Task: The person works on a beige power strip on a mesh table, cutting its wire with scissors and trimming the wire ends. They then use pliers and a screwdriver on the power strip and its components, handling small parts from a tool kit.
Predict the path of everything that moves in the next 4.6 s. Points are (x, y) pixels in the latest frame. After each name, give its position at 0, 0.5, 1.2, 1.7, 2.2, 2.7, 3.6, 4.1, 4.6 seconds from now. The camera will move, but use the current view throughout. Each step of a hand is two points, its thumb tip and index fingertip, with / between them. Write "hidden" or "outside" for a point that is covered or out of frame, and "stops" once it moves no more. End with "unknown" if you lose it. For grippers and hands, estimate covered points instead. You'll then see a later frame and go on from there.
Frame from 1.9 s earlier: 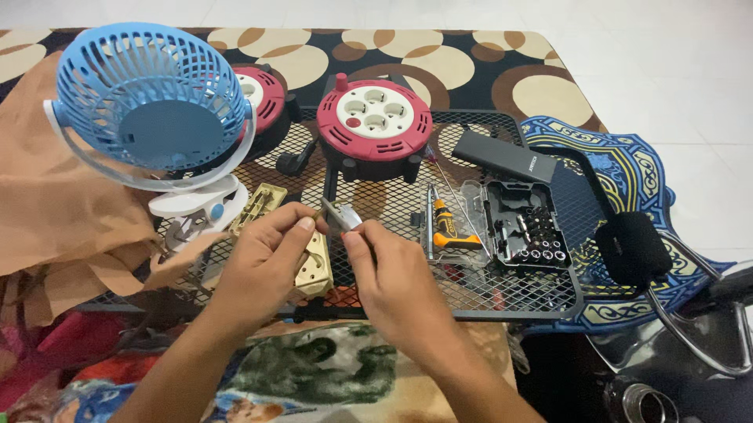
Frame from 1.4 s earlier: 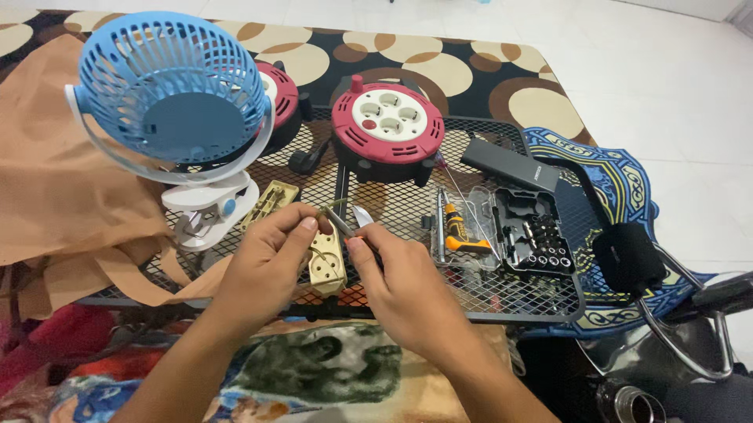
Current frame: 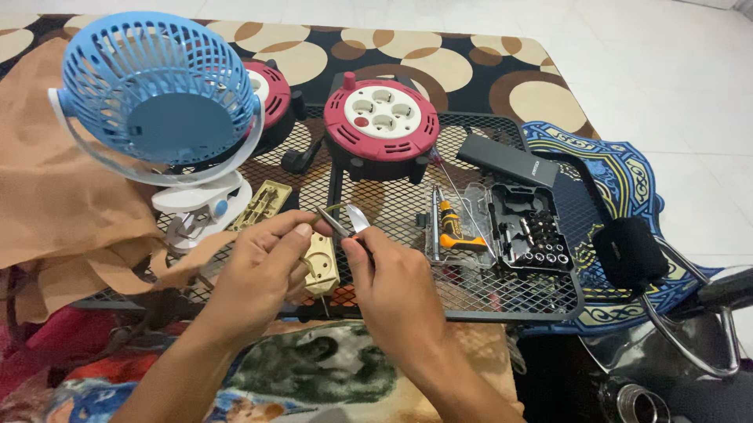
orange-handled needle-nose pliers: (347, 237) (337, 236) (327, 233) (310, 237) (323, 234) (341, 234) (367, 201) (367, 200) (379, 199)
black-handled scissors: (360, 222) (360, 222) (360, 222) (360, 222) (360, 222) (360, 222) (360, 222) (360, 222) (389, 256)
thin electrical wire: (322, 214) (314, 211) (312, 212) (310, 216) (319, 213) (323, 210) (274, 204) (314, 228) (333, 220)
left hand: (307, 229)/(331, 236) (298, 223)/(318, 230) (304, 221)/(319, 235) (304, 227)/(319, 244) (319, 216)/(329, 236) (315, 218)/(327, 239) (265, 212)/(273, 226) (304, 228)/(320, 231) (325, 227)/(332, 228)
right hand: (348, 240)/(354, 244) (334, 238)/(331, 253) (340, 237)/(340, 251) (333, 240)/(344, 246) (343, 237)/(351, 247) (349, 237)/(351, 244) (358, 208)/(374, 205) (372, 212)/(383, 192) (416, 297)/(425, 239)

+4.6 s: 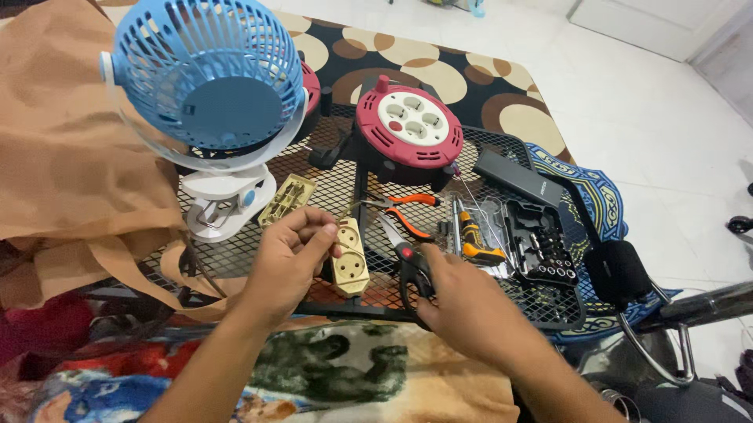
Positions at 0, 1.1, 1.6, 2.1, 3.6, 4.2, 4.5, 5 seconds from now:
black-handled scissors: (409, 263) (437, 303) (436, 297) (426, 292) (387, 241) (413, 238) stops
thin electrical wire: (340, 221) (365, 231) (362, 236) (356, 235) (311, 201) (365, 238) (369, 248) (368, 247)
left hand: (332, 228)/(338, 229) (358, 235)/(357, 240) (357, 242)/(354, 245) (351, 241)/(348, 248) (312, 204)/(318, 213) (357, 248)/(358, 250) (364, 253)/(359, 265) (362, 251)/(357, 260)
right hand: (415, 302)/(426, 247) (397, 325)/(382, 290) (388, 314)/(373, 285) (384, 310)/(366, 288) (376, 267)/(401, 243) (373, 248)/(379, 233) (377, 255)/(381, 247) (379, 256)/(386, 246)

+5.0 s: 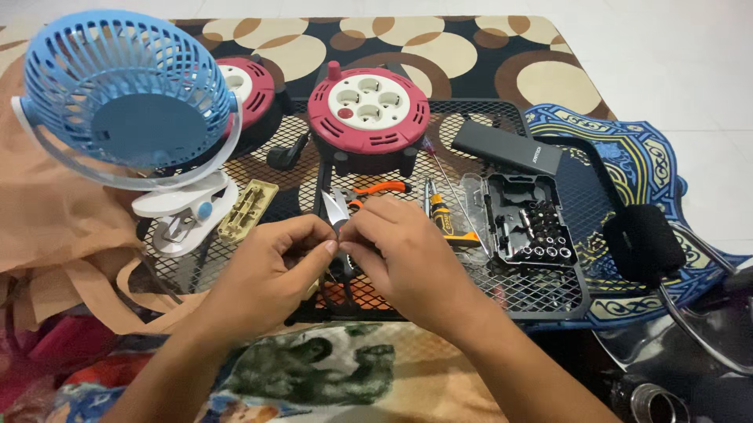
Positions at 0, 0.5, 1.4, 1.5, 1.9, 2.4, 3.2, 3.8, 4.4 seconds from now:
orange-handled needle-nose pliers: (367, 192) (367, 192) (367, 192) (367, 192) (367, 192) (367, 192) (369, 166) (323, 234) (320, 232)
thin electrical wire: (338, 242) (341, 226) (311, 223) (302, 221) (295, 215) (321, 219) (320, 218) (317, 215) (323, 220)
left hand: (334, 247)/(333, 257) (337, 235)/(334, 235) (302, 231)/(309, 238) (293, 229)/(301, 234) (290, 220)/(302, 229) (312, 227)/(326, 234) (311, 223)/(325, 232) (310, 223)/(323, 232) (318, 229)/(331, 235)
right hand: (346, 251)/(352, 240) (350, 244)/(356, 235) (369, 251)/(378, 219) (372, 262)/(379, 234) (384, 260)/(390, 229) (404, 222)/(408, 186) (395, 173)/(410, 179) (367, 242)/(384, 249) (355, 239)/(372, 237)

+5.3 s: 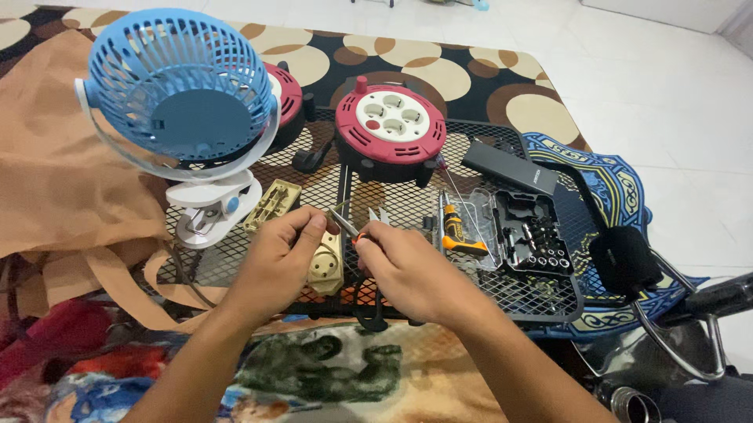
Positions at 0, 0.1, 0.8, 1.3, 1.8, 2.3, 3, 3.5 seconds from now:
orange-handled needle-nose pliers: (359, 237) (363, 238) (373, 239) (368, 231) (371, 225) (365, 216) (373, 231) (371, 236)
thin electrical wire: (329, 215) (331, 215) (332, 221) (329, 212) (332, 205) (318, 202) (313, 196) (307, 190)
left hand: (325, 220)/(337, 235) (328, 221)/(339, 236) (330, 226)/(328, 246) (325, 216)/(331, 237) (324, 212)/(340, 228) (312, 208)/(328, 220) (309, 202)/(320, 219) (302, 197)/(315, 205)
right hand: (360, 242)/(365, 256) (361, 241)/(366, 257) (354, 245)/(358, 240) (353, 236)/(360, 236) (358, 227)/(356, 231) (351, 218)/(352, 219) (350, 234)/(354, 230) (346, 240)/(352, 233)

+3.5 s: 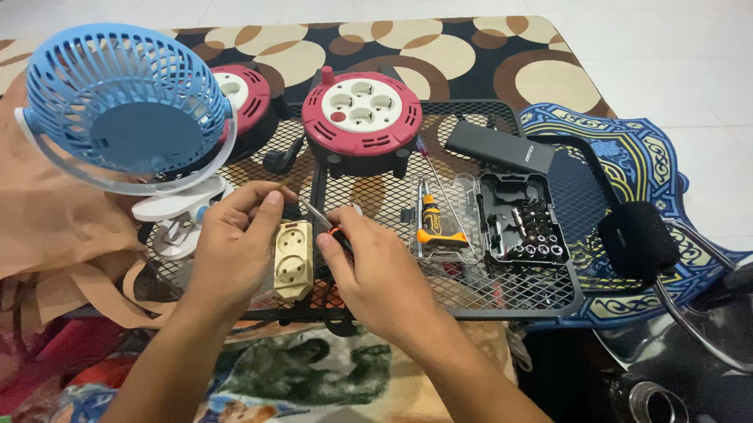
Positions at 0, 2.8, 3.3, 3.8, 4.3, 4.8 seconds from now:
orange-handled needle-nose pliers: (335, 233) (297, 230) (309, 244) (313, 257) (314, 257) (339, 251)
thin electrical wire: (285, 188) (255, 175) (281, 194) (291, 204) (292, 202) (299, 215)
left hand: (279, 195)/(295, 203) (247, 177)/(269, 198) (270, 198)/(293, 218) (279, 204)/(301, 228) (279, 209)/(307, 217) (282, 222)/(297, 216)

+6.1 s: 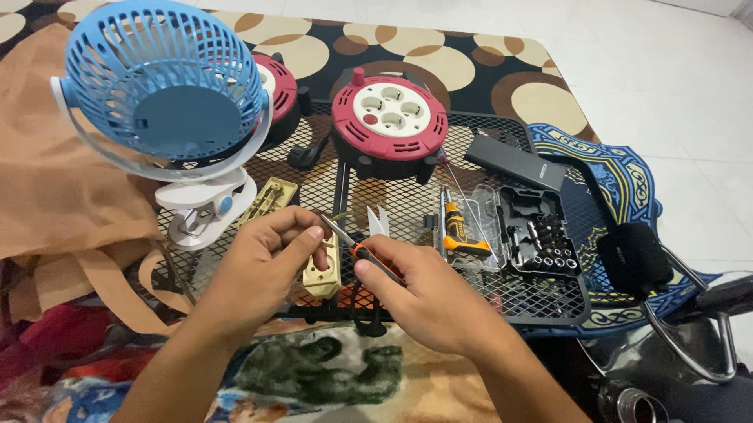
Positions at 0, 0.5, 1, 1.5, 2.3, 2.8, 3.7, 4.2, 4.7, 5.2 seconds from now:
orange-handled needle-nose pliers: (361, 250) (350, 248) (347, 248) (348, 238) (335, 253) (357, 193) (364, 201) stops
black-handled scissors: (379, 227) (379, 227) (379, 227) (379, 227) (379, 227) (379, 227) (369, 257) (409, 295) (398, 302) (413, 297)
thin electrical wire: (331, 221) (328, 223) (327, 222) (325, 207) (311, 216) (289, 206) (317, 219) (321, 222) (336, 228) (343, 237)
left hand: (319, 231)/(328, 243) (316, 233)/(327, 246) (316, 227)/(328, 239) (311, 215)/(324, 223) (299, 221)/(306, 236) (286, 217)/(292, 226) (310, 225)/(320, 234) (314, 229)/(326, 236) (333, 232)/(340, 245) (337, 242)/(342, 252)
right hand: (360, 269)/(366, 276) (354, 265)/(355, 255) (345, 257)/(358, 263) (346, 244)/(345, 260) (338, 249)/(329, 280) (360, 210)/(374, 187) (392, 300)/(418, 263) (440, 325)/(426, 271) (384, 334)/(375, 295) (375, 319)/(365, 288)

